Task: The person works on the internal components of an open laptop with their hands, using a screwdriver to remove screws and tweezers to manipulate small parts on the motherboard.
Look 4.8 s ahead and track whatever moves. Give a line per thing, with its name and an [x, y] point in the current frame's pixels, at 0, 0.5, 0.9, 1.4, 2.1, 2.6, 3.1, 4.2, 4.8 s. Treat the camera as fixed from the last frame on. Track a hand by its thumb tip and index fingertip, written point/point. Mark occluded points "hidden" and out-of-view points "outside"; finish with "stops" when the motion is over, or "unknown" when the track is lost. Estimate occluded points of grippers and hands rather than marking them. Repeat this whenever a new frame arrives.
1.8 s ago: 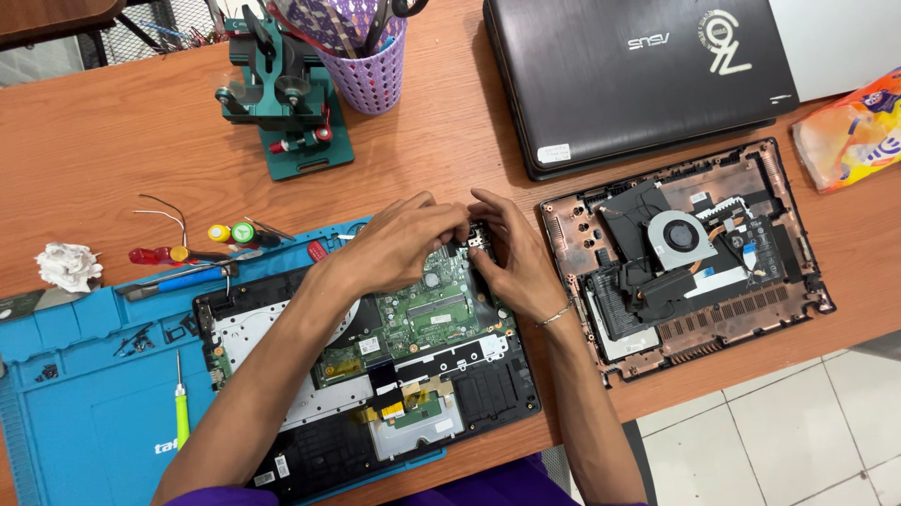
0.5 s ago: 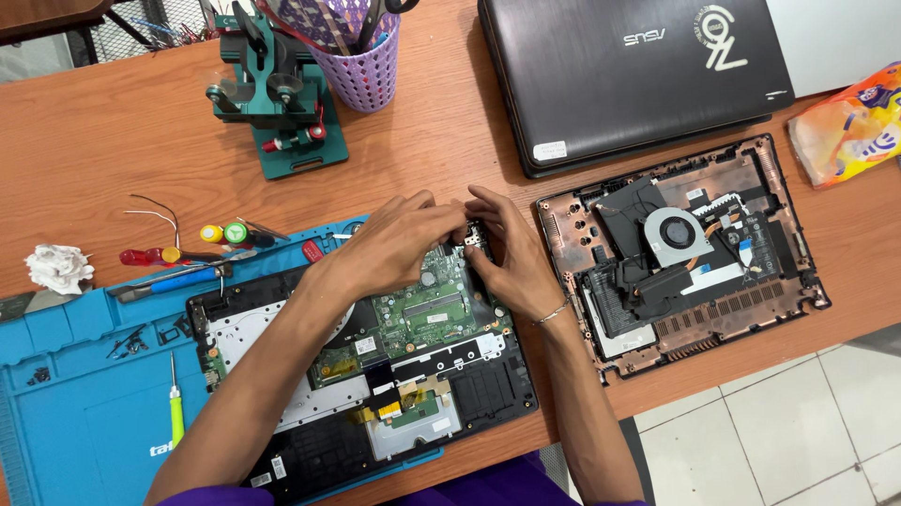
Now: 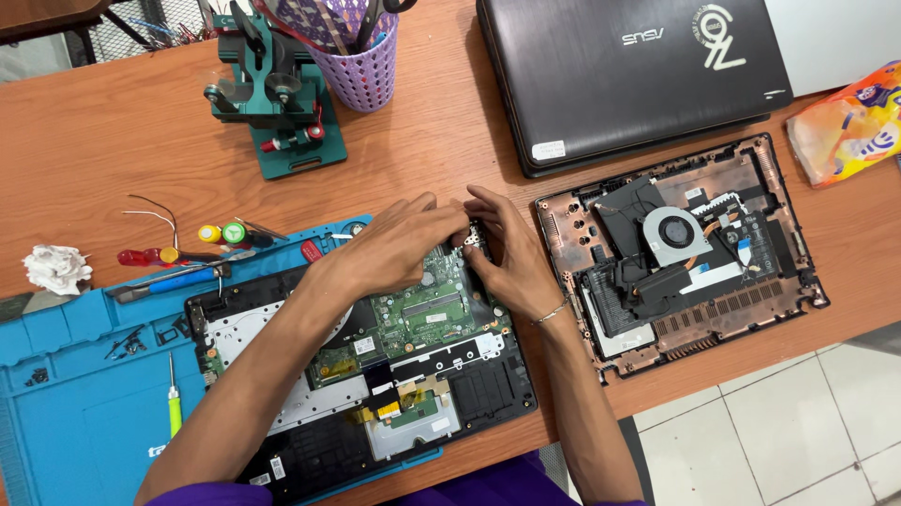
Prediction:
left hand: [419, 260]/[453, 241] [413, 255]/[445, 242] [403, 253]/[432, 240] [401, 264]/[413, 252] [402, 263]/[410, 254] stops
right hand: [464, 250]/[471, 187] [464, 251]/[469, 188] [451, 257]/[442, 224] [447, 257]/[445, 233] [445, 255]/[443, 233] [447, 258]/[446, 233] [453, 257]/[455, 222] [443, 258]/[439, 234] [445, 256]/[437, 234]

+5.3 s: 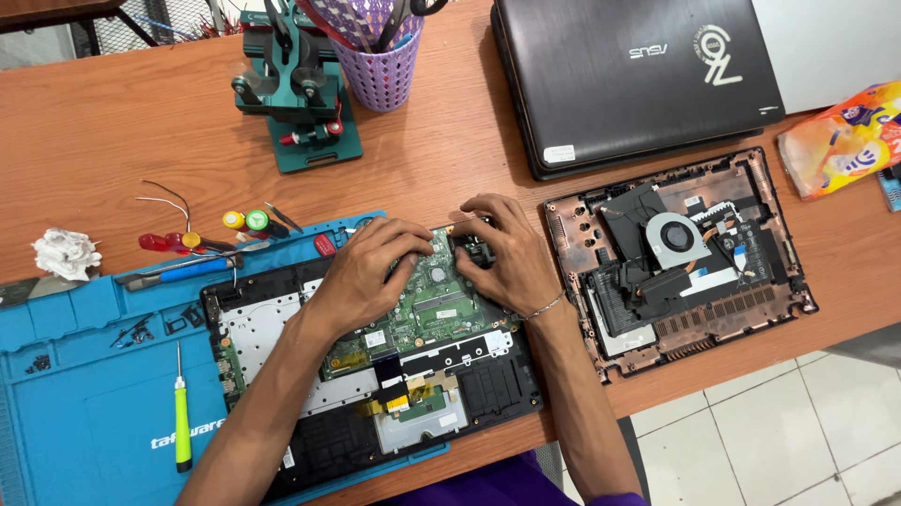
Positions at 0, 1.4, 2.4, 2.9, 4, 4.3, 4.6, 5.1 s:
left hand: [415, 260]/[423, 251] [431, 267]/[446, 230] [431, 262]/[434, 234] [432, 264]/[435, 236] [432, 260]/[448, 224] [428, 261]/[450, 228] [429, 260]/[455, 226] [433, 261]/[458, 231]
right hand: [460, 252]/[456, 231] [472, 260]/[470, 221] [459, 247]/[455, 222] [462, 251]/[459, 225] [483, 258]/[481, 229] [484, 254]/[484, 231] [484, 253]/[484, 229] [486, 253]/[478, 235]

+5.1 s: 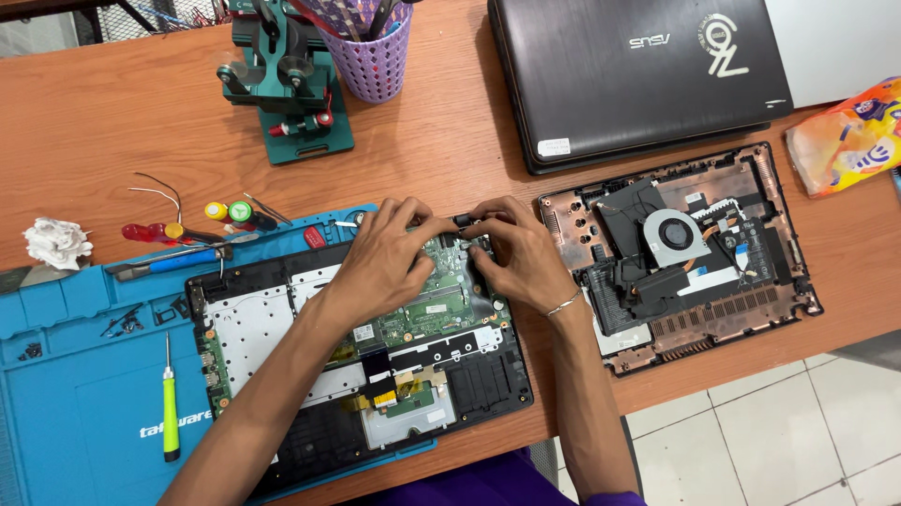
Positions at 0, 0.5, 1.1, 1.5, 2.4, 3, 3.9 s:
left hand: [421, 259]/[447, 229] [419, 260]/[441, 228] [415, 254]/[426, 213] [414, 253]/[428, 210] [416, 253]/[432, 212] [419, 255]/[434, 213] [418, 256]/[436, 219]
right hand: [475, 251]/[467, 233] [459, 252]/[460, 232] [448, 246]/[444, 220] [449, 244]/[446, 224] [450, 243]/[447, 224] [449, 236]/[454, 215] [455, 261]/[466, 224]

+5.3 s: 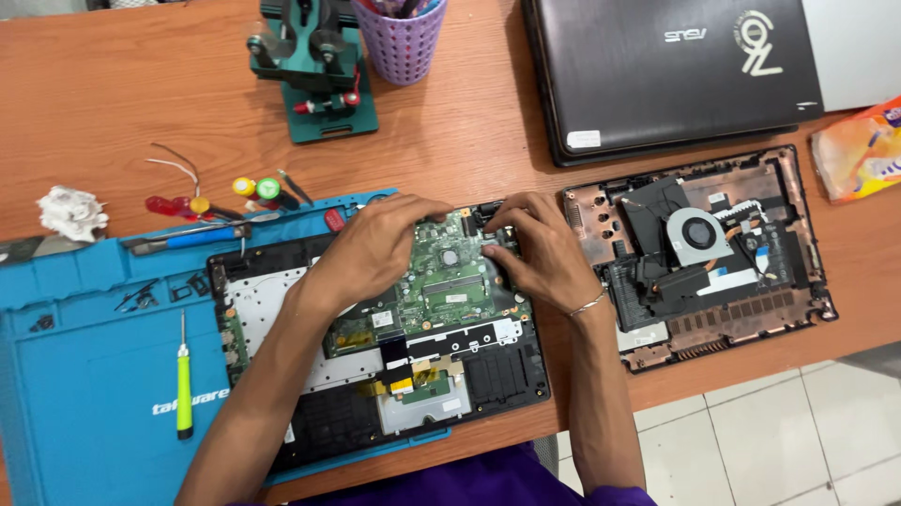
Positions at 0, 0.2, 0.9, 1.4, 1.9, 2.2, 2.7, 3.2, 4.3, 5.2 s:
left hand: [405, 230]/[446, 206] [379, 253]/[419, 227] [372, 332]/[371, 308] [374, 329]/[366, 310] [319, 350]/[350, 314] [352, 341]/[355, 320] [372, 351]/[353, 319] [368, 350]/[359, 317] stops
right hand: [483, 255]/[490, 230] [484, 251]/[491, 228] [483, 249]/[492, 230] [490, 247]/[495, 234] [525, 236]/[510, 220] [523, 235]/[509, 220] [532, 227]/[510, 217] [551, 227]/[515, 217] [547, 231]/[513, 213] [472, 235]/[476, 214]

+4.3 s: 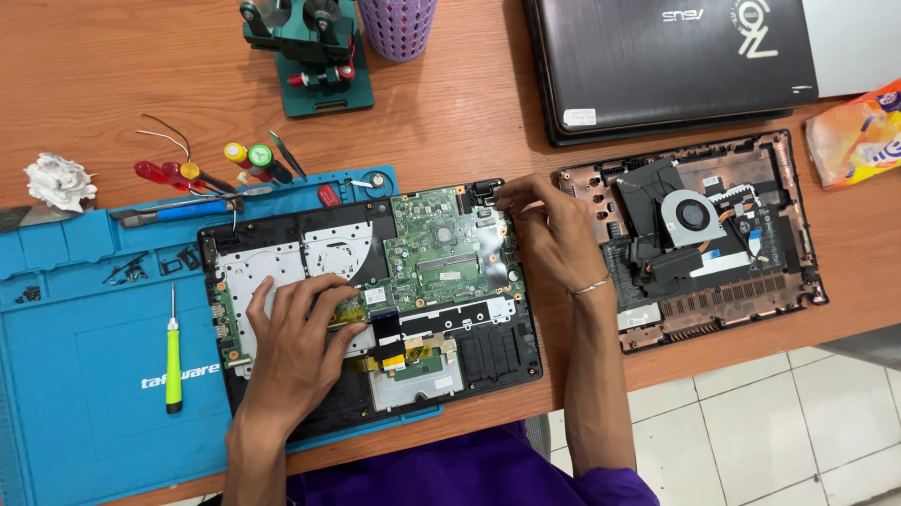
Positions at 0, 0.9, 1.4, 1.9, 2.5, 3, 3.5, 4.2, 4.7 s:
metal tweezers: [287, 155] [287, 155] [287, 155] [287, 155] [287, 155] [280, 164] [309, 170] [425, 146] [443, 152]
left hand: [361, 327]/[352, 293] [362, 330]/[351, 296] [360, 329]/[350, 296] [362, 328]/[351, 294] [306, 184]/[265, 133] [301, 163]/[295, 160] [320, 163]/[321, 160] [429, 135]/[427, 144] [452, 145]/[447, 153]
right hand: [540, 211]/[505, 193] [464, 215]/[468, 193] [466, 215]/[471, 195] [466, 210]/[468, 197] [487, 216]/[483, 188] [491, 218]/[491, 201] stops

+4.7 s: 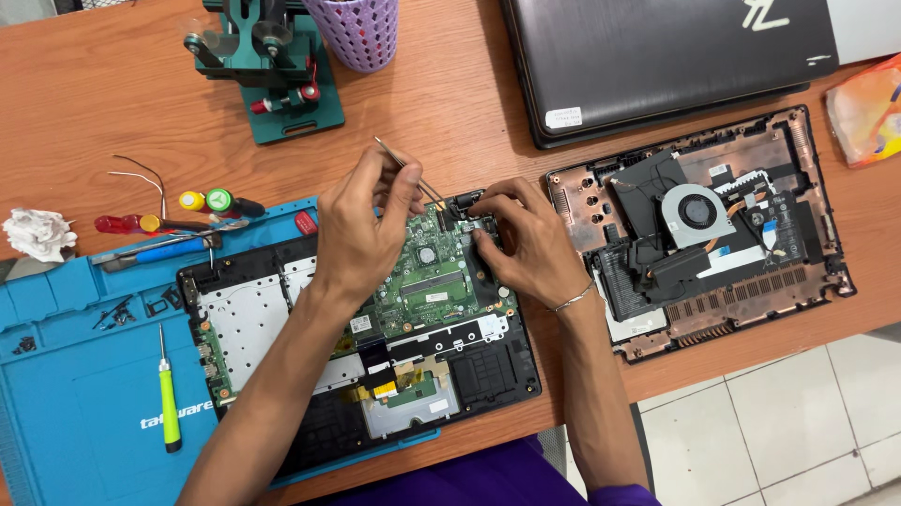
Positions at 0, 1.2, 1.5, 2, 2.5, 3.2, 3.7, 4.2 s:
metal tweezers: [410, 173] [420, 160] [412, 157] [415, 162] [407, 151] [402, 151] [404, 158] [422, 173]
left hand: [416, 166]/[414, 173] [425, 142]/[419, 160] [411, 131]/[410, 149] [420, 146]/[414, 163] [401, 120]/[407, 149] [391, 118]/[401, 156] [403, 143]/[414, 165] [422, 162]/[428, 173]

